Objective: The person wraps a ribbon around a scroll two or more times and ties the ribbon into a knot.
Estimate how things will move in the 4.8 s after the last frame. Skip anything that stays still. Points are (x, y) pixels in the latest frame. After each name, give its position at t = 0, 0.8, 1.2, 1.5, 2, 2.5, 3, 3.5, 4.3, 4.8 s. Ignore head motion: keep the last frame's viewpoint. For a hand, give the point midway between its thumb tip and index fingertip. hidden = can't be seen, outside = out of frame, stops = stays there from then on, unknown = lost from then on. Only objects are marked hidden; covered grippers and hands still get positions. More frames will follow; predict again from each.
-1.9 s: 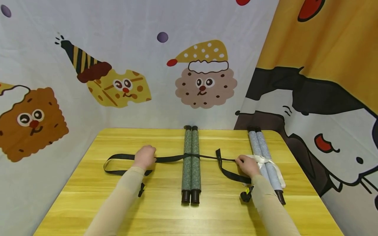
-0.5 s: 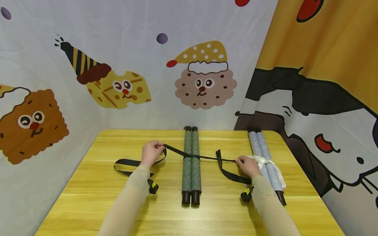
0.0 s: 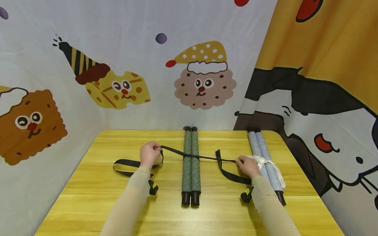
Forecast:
left hand: (162, 148) (179, 143) (179, 144) (179, 144) (180, 145) (180, 146) (181, 147) stops
right hand: (239, 164) (237, 162) (229, 153) (221, 158) (227, 137) (258, 88) (219, 101) (185, 130) (186, 142) (184, 149)

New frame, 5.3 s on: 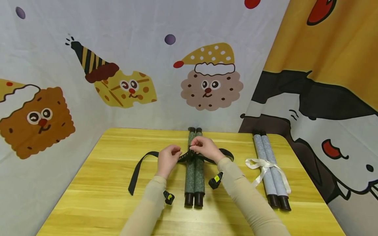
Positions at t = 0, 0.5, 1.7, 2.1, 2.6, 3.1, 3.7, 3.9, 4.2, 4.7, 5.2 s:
left hand: (182, 151) (174, 163) (121, 133) (114, 135) (165, 145) (196, 160) (189, 152) (189, 149) (192, 149) (188, 148) (187, 147)
right hand: (192, 148) (193, 148) (194, 145) (194, 145) (194, 144) (195, 145) (195, 145) (194, 145) (192, 147) (202, 161) (206, 178)

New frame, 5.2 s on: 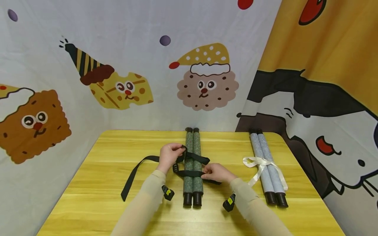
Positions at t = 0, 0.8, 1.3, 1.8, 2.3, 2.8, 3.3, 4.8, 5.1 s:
left hand: (184, 148) (178, 149) (174, 153) (170, 153) (163, 137) (192, 146) (191, 155) stops
right hand: (204, 177) (262, 152) (272, 152) (270, 153) (269, 154) (268, 154) (269, 156) (211, 163) (204, 163)

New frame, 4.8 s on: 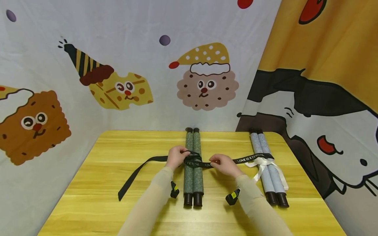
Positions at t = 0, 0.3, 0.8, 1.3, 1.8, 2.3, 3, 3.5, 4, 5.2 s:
right hand: (211, 163) (205, 163) (207, 169) (212, 164) (212, 154) (207, 152) (204, 156) (203, 159) (202, 159) (199, 153)

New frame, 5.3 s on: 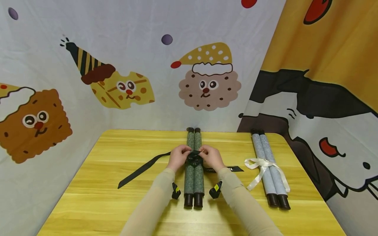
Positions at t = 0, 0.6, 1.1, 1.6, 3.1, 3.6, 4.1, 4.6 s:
black ribbon with white lettering: (194, 159) (194, 158) (193, 159) (193, 158) (190, 161) (187, 164) (192, 159) (193, 159)
left hand: (192, 151) (191, 152) (191, 151) (193, 151) (190, 150) (189, 151) (187, 153) (179, 153)
right hand: (200, 153) (199, 153) (199, 153) (199, 153) (192, 162) (188, 167) (197, 164) (203, 164)

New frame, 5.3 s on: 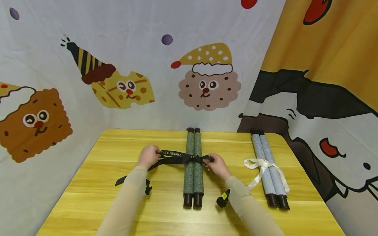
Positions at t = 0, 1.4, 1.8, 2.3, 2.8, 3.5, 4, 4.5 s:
left hand: (161, 156) (150, 159) (150, 153) (169, 151) (191, 157) (196, 158) stops
right hand: (205, 162) (212, 163) (211, 168) (217, 158) (208, 161) (211, 165) (218, 165) (217, 164)

